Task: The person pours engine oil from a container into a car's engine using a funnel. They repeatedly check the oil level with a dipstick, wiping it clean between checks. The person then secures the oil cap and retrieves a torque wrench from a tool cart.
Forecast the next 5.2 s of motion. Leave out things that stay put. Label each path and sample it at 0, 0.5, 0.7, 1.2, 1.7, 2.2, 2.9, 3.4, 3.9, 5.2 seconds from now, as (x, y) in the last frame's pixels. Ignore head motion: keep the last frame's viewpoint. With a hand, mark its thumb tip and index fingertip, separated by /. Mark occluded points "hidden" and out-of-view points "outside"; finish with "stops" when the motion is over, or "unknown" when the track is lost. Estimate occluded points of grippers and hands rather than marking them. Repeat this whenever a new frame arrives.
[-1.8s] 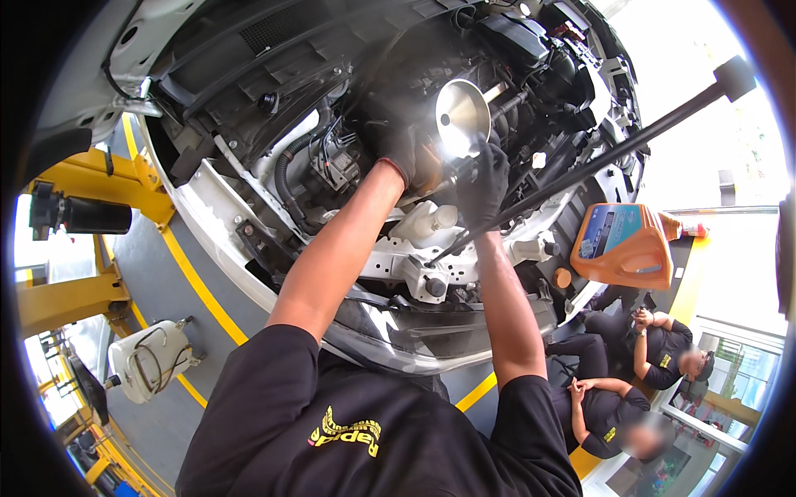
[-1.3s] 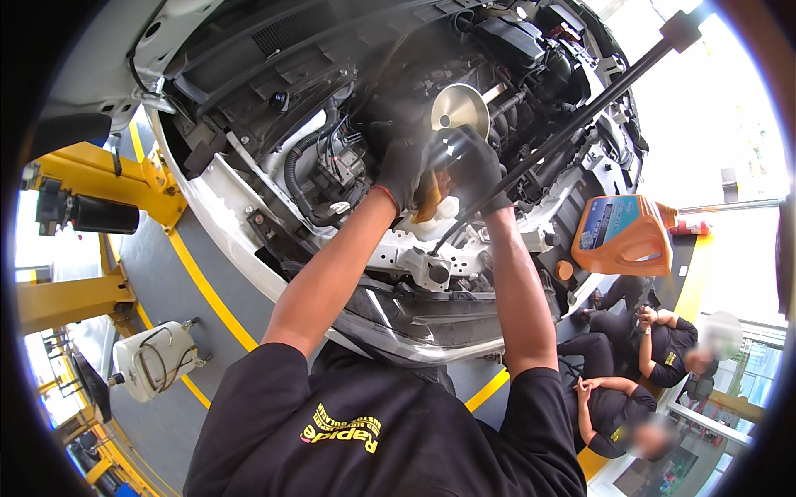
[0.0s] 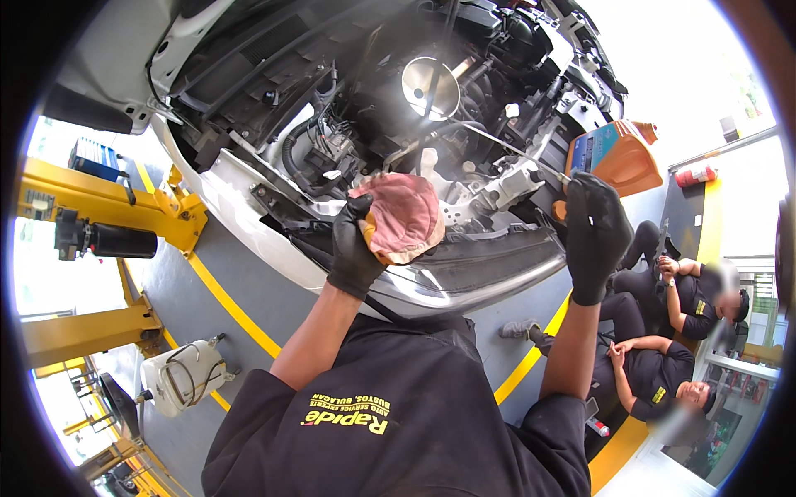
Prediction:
metal oil dipstick: (500, 142) (608, 233) (628, 313) (569, 388) (560, 431) (561, 441) (560, 464) (562, 461) (566, 453) (621, 280)
pink and orange rag: (400, 217) (477, 214) (514, 182) (563, 305) (552, 335) (544, 340) (549, 343) (543, 343) (547, 337) (334, 174)
left hand: (368, 196)/(393, 180) (455, 181)/(473, 181) (480, 151)/(504, 145) (543, 273)/(563, 276) (539, 341)/(540, 335) (533, 337)/(536, 310) (530, 357)/(542, 310) (531, 300)/(549, 315) (540, 301)/(560, 311) (328, 137)/(333, 137)
right hand: (574, 189)/(581, 180) (689, 394)/(694, 388) (684, 453)/(683, 445) outside outside unknown

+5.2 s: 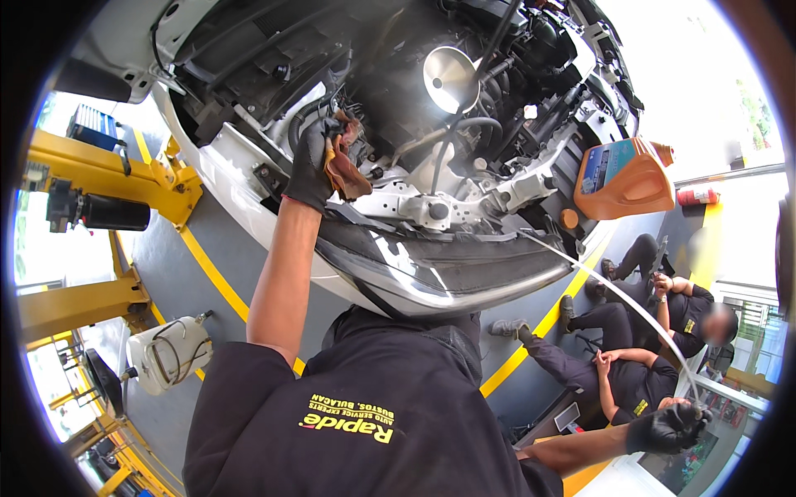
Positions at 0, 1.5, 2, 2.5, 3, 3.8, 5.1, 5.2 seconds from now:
metal oil dipstick: (622, 296) (463, 117) (467, 98) (476, 108) (465, 121) (427, 118) hidden hidden
pink and orange rag: (345, 159) (409, 129) (412, 128) (412, 126) (408, 124) (409, 123) (337, 163) (334, 164)
left hand: (342, 120)/(347, 120) (405, 94)/(409, 97) (403, 96)/(405, 98) (406, 91)/(410, 91) (399, 90)/(404, 92) (391, 98)/(395, 104) (381, 148)/(372, 153) (379, 148)/(369, 155)
right hand: (693, 418)/(698, 418) (507, 152)/(500, 132) (508, 114)/(507, 101) (502, 131)/(507, 119) (494, 139)/(503, 137) (430, 114)/(433, 118) (369, 94)/(370, 87) (366, 96)/(365, 91)

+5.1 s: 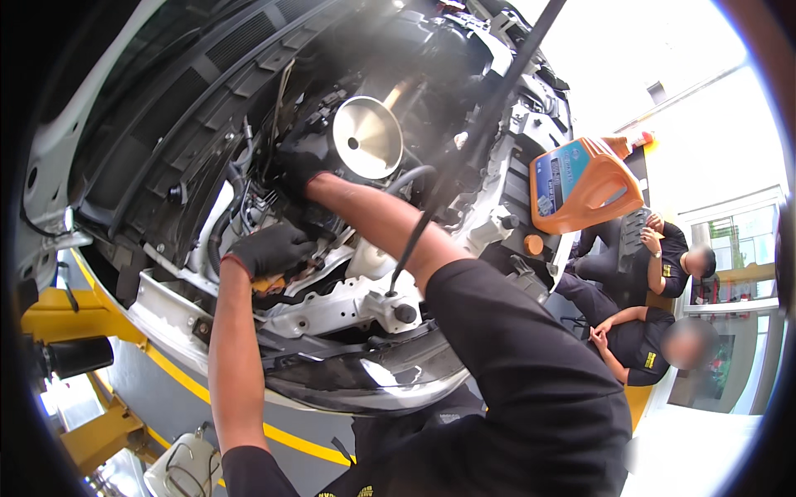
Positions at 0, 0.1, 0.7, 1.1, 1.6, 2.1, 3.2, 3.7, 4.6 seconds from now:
pink and orange rag: (271, 282) (268, 284) (317, 220) (326, 201) (328, 197) (335, 197) stops
steel funnel: (368, 137) (368, 137) (368, 137) (339, 135) (337, 129) (340, 130) stops
orange engine oil jug: (585, 184) (585, 184) (585, 184) (584, 144) (456, 101) stops
left hand: (311, 250)/(303, 255) (309, 249)/(300, 258) (330, 161)/(311, 153) (317, 150)/(316, 161) (308, 144)/(302, 137) (321, 147)/(313, 146) (315, 145)/(304, 140) (315, 152)/(312, 145) (319, 152)/(311, 144)
right hand: (278, 177)/(277, 168) (275, 180)/(273, 174) (617, 189)/(634, 205) (596, 145)/(604, 147) (455, 108)/(460, 85) (415, 124)/(402, 97) (408, 119)/(397, 101) (413, 116)/(397, 104) (405, 119)/(397, 106)

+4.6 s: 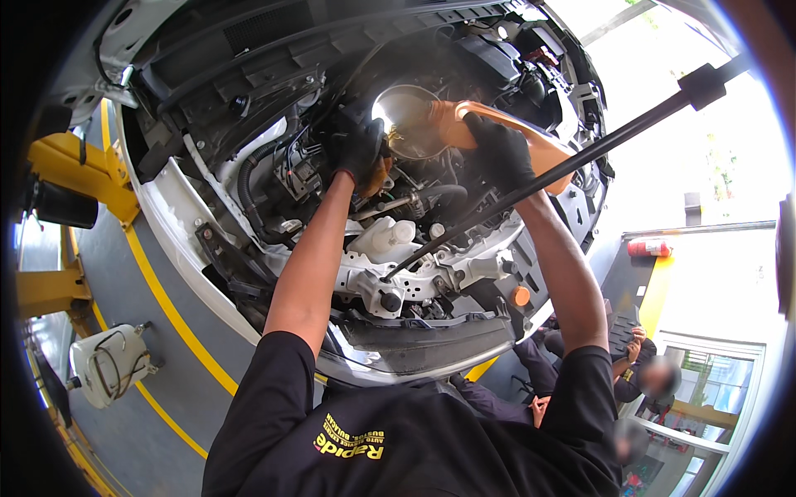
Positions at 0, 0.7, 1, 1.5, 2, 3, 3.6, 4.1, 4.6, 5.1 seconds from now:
pink and orange rag: (376, 176) (353, 170) (344, 163) (349, 163) (345, 163) (342, 167) (348, 172) (355, 174) (375, 163) (377, 173)
steel funnel: (408, 122) (397, 117) (389, 111) (397, 116) (393, 114) (390, 115) (393, 117) (411, 118) (426, 110) (435, 114)
orange engine oil jug: (516, 142) (576, 180) (607, 260) (588, 264) (583, 258) stops
orange jug cap: (520, 296) (520, 296) (520, 296) (520, 296) (515, 293) (634, 228) (629, 231) stops
left hand: (378, 128)/(374, 118) (363, 116)/(362, 131) (351, 109)/(351, 123) (358, 110)/(359, 124) (357, 110)/(360, 123) (354, 110)/(351, 124) (357, 119)/(355, 114) (360, 124)/(361, 142) (345, 146)/(356, 141) (337, 150)/(353, 144)
right hand: (469, 138)/(467, 123) (602, 188)/(608, 190) (620, 263)/(618, 270) (584, 250)/(594, 265) (508, 287)/(519, 293) (630, 219)/(636, 218) (608, 186)/(620, 186) (421, 150)/(426, 153) (430, 143)/(437, 147) (433, 153)/(443, 153)

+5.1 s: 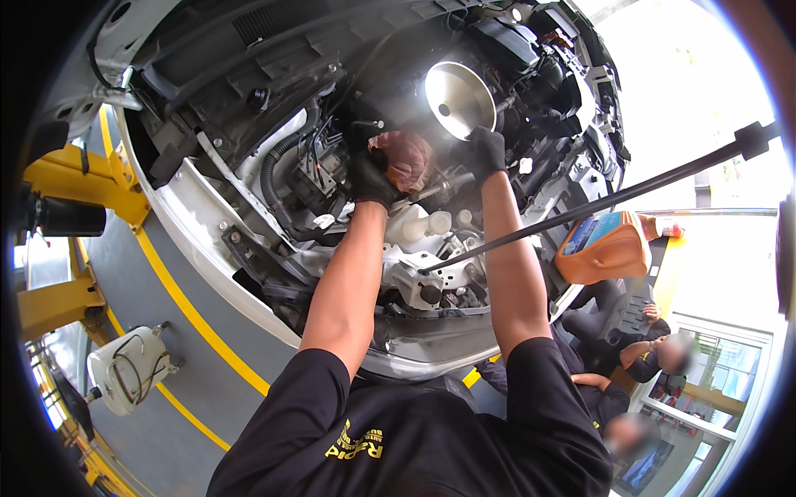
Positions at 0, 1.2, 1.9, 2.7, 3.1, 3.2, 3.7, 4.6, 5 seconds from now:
pink and orange rag: (404, 160) (251, 290) (270, 423) (273, 417) (275, 411) (271, 407) (247, 394) (410, 425) (483, 424)
steel funnel: (460, 101) (187, 323) (241, 449) (251, 449) (246, 443) (243, 438) (219, 422) (422, 438) (510, 421)
orange engine oil jug: (604, 247) (604, 247) (604, 247) (604, 247) (604, 247) (604, 247) (604, 247) (582, 433) (474, 442)
orange jug cap: (649, 226) (649, 226) (649, 226) (649, 226) (649, 226) (649, 226) (649, 226) (598, 459) (485, 451)
black engine oil filler cap: hidden (330, 78) (416, 118) (404, 125) (407, 118) (415, 120) hidden hidden hidden
left hand: (361, 138)/(378, 132) (182, 289)/(194, 275) (236, 415)/(238, 413) (248, 415)/(251, 409) (241, 403)/(245, 395) (241, 400)/(244, 392) (235, 366)/(244, 358) (440, 344)/(451, 352) (482, 400)/(483, 403)
right hand: (459, 140)/(469, 139) (309, 91)/(311, 67) (414, 123)/(415, 118) (417, 129)/(405, 121) (410, 125)/(412, 117) (419, 125)/(413, 120) (480, 114)/(489, 92) (566, 444)/(598, 450) (467, 445)/(480, 452)

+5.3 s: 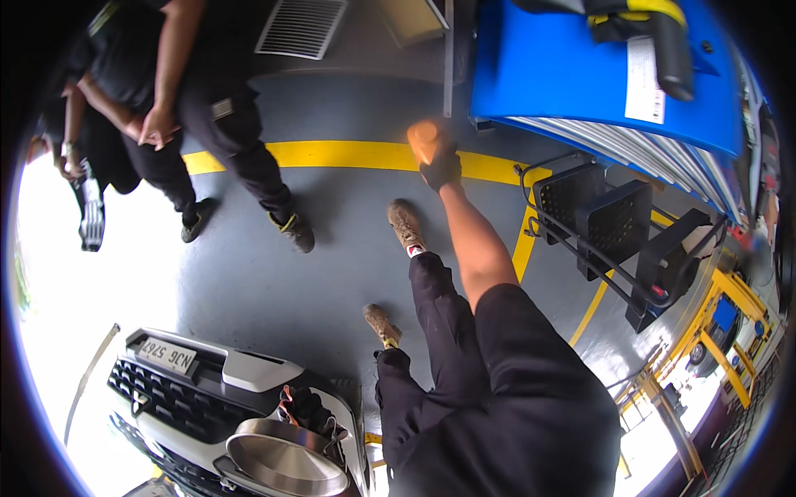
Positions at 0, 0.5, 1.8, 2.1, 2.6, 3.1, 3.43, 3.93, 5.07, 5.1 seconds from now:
pink and orange rag: (298, 403) (348, 339) (638, 374) (648, 344) (645, 307) stops
steel funnel: (286, 458) (318, 391) (640, 250) (662, 256) (705, 339) (701, 334) (701, 334) hidden hidden hidden
orange engine oil jug: (427, 142) (455, 144) stops
orange jug cap: (425, 132) (464, 131) stops
small silver metal tool: hidden hidden hidden hidden (752, 132) (752, 132) (752, 132) (752, 132) (700, 89) (701, 88)
left hand: (293, 423)/(298, 405) (324, 365)/(344, 345) (630, 368)/(638, 357) (645, 339)/(648, 325) (689, 383)/(691, 366) unknown
right hand: (427, 163)/(442, 134) (453, 221)/(473, 188) (643, 269)/(642, 262) (657, 281)/(656, 275) (700, 343)/(704, 335) unknown

